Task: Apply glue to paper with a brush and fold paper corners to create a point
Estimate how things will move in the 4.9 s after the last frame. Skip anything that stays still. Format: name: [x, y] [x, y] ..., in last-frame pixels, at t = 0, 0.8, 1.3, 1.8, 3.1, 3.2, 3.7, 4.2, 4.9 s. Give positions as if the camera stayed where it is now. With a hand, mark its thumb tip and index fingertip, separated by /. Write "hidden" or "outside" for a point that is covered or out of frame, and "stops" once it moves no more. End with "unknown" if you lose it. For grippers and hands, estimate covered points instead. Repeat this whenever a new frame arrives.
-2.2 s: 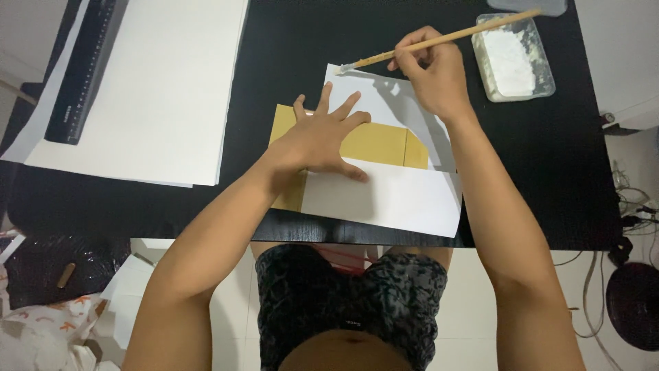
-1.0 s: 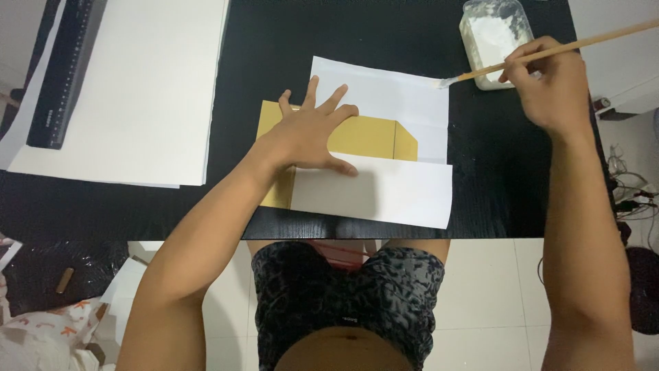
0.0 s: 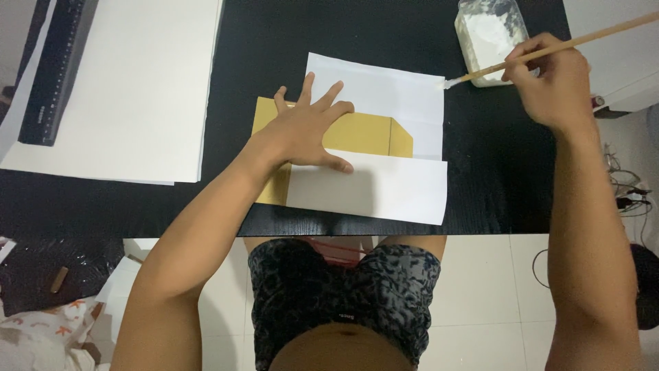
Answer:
wooden glue brush: [561, 46] [515, 28] [539, 45] [551, 79] [501, 101] stops
yellow-brown envelope: [340, 134] [340, 134] [340, 134] [340, 134] [317, 123] [315, 124] [321, 116] stops
left hand: [354, 175]/[352, 113] [354, 175]/[353, 112] [354, 175]/[354, 112] [352, 168]/[353, 111] [329, 219]/[315, 203] [331, 212]/[320, 192] [326, 196]/[322, 176] [330, 195]/[326, 177] [334, 195]/[323, 180]
right hand: [511, 65]/[510, 65] [461, 41]/[454, 43] [481, 59]/[479, 61] [537, 75]/[526, 51] [385, 136]/[375, 127] [387, 133]/[374, 124] [455, 152]/[435, 140] [478, 155]/[453, 129] [440, 95]/[479, 44]

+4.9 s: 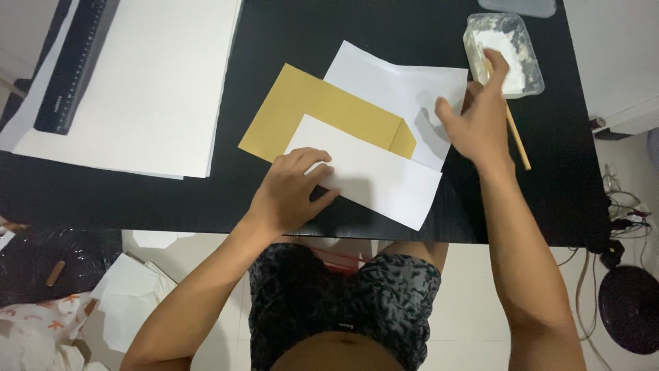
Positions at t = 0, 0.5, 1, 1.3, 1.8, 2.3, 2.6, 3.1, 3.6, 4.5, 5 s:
folded white paper sheet: [371, 151] [369, 151] [371, 150] [370, 150] [367, 143] [363, 139] [362, 135] [362, 136] [366, 139] [361, 136] [366, 133]
yellow-brown envelope: [332, 111] [327, 109] [329, 109] [329, 110] [285, 107] [281, 108] [279, 105] [280, 105] [285, 107] [281, 97] [293, 79]
left hand: [337, 191]/[328, 176] [336, 192]/[326, 176] [337, 193]/[330, 177] [338, 193]/[336, 172] [344, 184]/[352, 158] [345, 180]/[353, 157] [344, 179]/[354, 154] [345, 179]/[354, 153] [348, 177]/[355, 155] [344, 163]/[329, 118] [336, 153]/[308, 99]
right hand: [443, 100]/[481, 53] [411, 72]/[412, 64] [408, 66]/[407, 73] [417, 58]/[414, 65] [383, 118]/[385, 119] [377, 136]/[377, 135] [378, 137]/[376, 134] [378, 143]/[376, 139] [358, 170]/[389, 135] [341, 163]/[358, 129] [358, 206]/[391, 162]

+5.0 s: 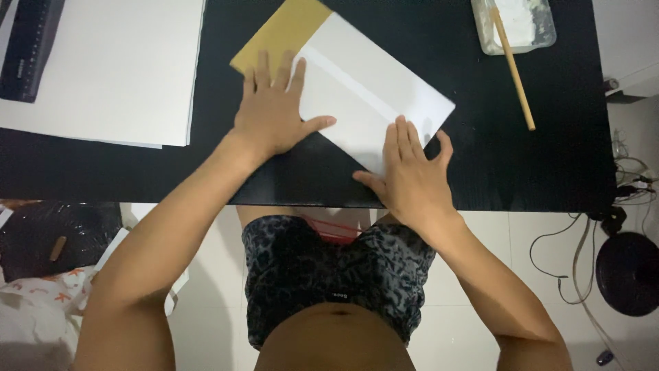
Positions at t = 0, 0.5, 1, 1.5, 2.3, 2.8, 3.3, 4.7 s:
folded white paper sheet: [366, 95] [356, 74] stops
yellow-brown envelope: [283, 33] outside outside outside outside stops
left hand: [333, 118]/[302, 58] [313, 58]/[285, 12] [312, 51]/[305, 16] [292, 43]/[305, 27] [316, 55]/[309, 25] [358, 99]/[357, 83] [362, 112]/[358, 110] [345, 114]/[344, 138]
right hand: [357, 175]/[393, 126] [375, 153]/[385, 112] [342, 33]/outside [348, 31]/[343, 13] [356, 40]/[357, 13] [357, 38]/[356, 11] [373, 30]/[356, 12] [378, 23]/[357, 13]

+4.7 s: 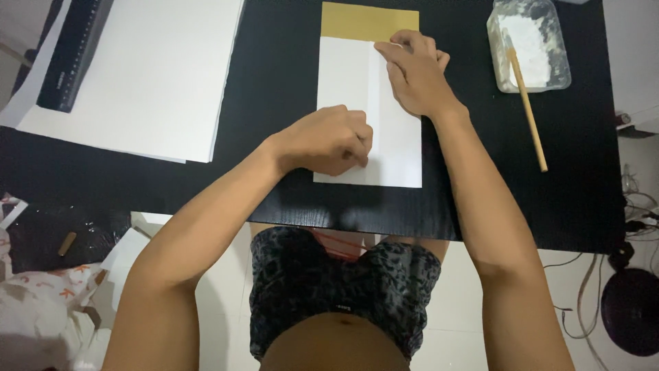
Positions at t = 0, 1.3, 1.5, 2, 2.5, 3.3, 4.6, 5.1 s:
left hand: [358, 148]/[356, 171] [338, 81]/[343, 76] [339, 79]/[344, 75] [343, 83]/[347, 80] [346, 86]/[355, 80] [348, 85]/[356, 81] [346, 87]/[354, 79] [351, 90]/[357, 80]
right hand: [395, 62]/[375, 50] [296, 176]/[318, 127] [292, 193]/[304, 151] [366, 139]/[379, 112] [402, 176]/[424, 150] [379, 194]/[375, 177] [384, 193]/[393, 158] [368, 164]/[380, 124]

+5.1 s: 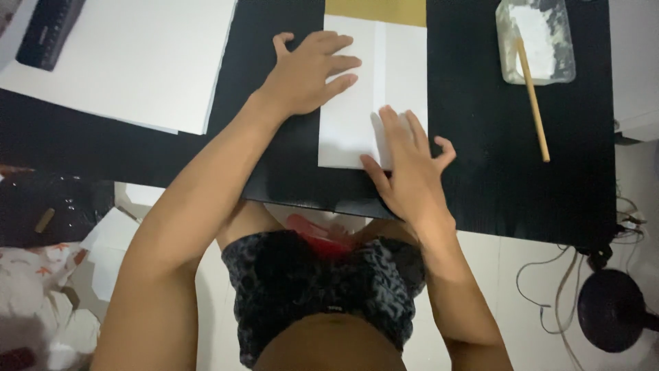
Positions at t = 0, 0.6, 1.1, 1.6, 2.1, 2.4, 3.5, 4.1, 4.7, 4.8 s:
folded white paper sheet: [374, 91] [374, 90] [378, 87] [375, 87] [378, 87] [379, 86] [384, 80] [387, 79] stops
yellow-brown envelope: [376, 9] [372, 4] outside [369, 3] [366, 4] [366, 6] [341, 9] [346, 7] stops
left hand: [351, 77]/[357, 67] [350, 84]/[356, 65] [353, 84]/[360, 60] [352, 83]/[357, 62] [356, 81]/[359, 59] [357, 81]/[359, 58] [358, 79]/[361, 55] [362, 83]/[366, 73] [386, 154]/[398, 151] [384, 155]/[398, 154]
right hand: [365, 154]/[379, 114] [363, 202]/[374, 169] [354, 178]/[364, 141] [362, 204]/[379, 166] [309, 169]/[325, 134] [313, 184]/[333, 151] [400, 173]/[441, 134] [364, 213]/[390, 167] [369, 208]/[391, 162] [368, 207]/[392, 163]

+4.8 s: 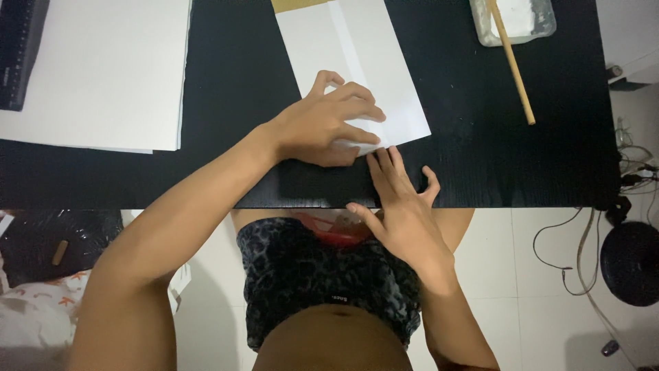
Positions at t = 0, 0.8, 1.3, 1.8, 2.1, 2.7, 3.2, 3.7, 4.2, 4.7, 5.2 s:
folded white paper sheet: [353, 71] [349, 76] [347, 73] [334, 65] [332, 64] [335, 49] [341, 47] [342, 62] [348, 68] [347, 68] [337, 66]
yellow-brown envelope: [295, 4] outside outside outside outside outside outside outside outside stops
left hand: [361, 149]/[375, 145] [320, 83]/[333, 83] [323, 85]/[332, 83] [323, 78]/[332, 86] [325, 82]/[334, 85] [374, 87]/[369, 84] [370, 84]/[365, 86] [327, 60]/[294, 75] [349, 69]/[390, 81] [301, 74]/[342, 99] [298, 92]/[300, 101]
right hand: [351, 205]/[370, 155] [327, 187]/[344, 156] [315, 181]/[330, 156] [315, 149]/[325, 104] [310, 142]/[317, 92] [307, 147]/[321, 132] [315, 149]/[327, 131] [318, 149]/[321, 125] [326, 150]/[329, 141] [322, 151]/[331, 147] [315, 150]/[309, 102]

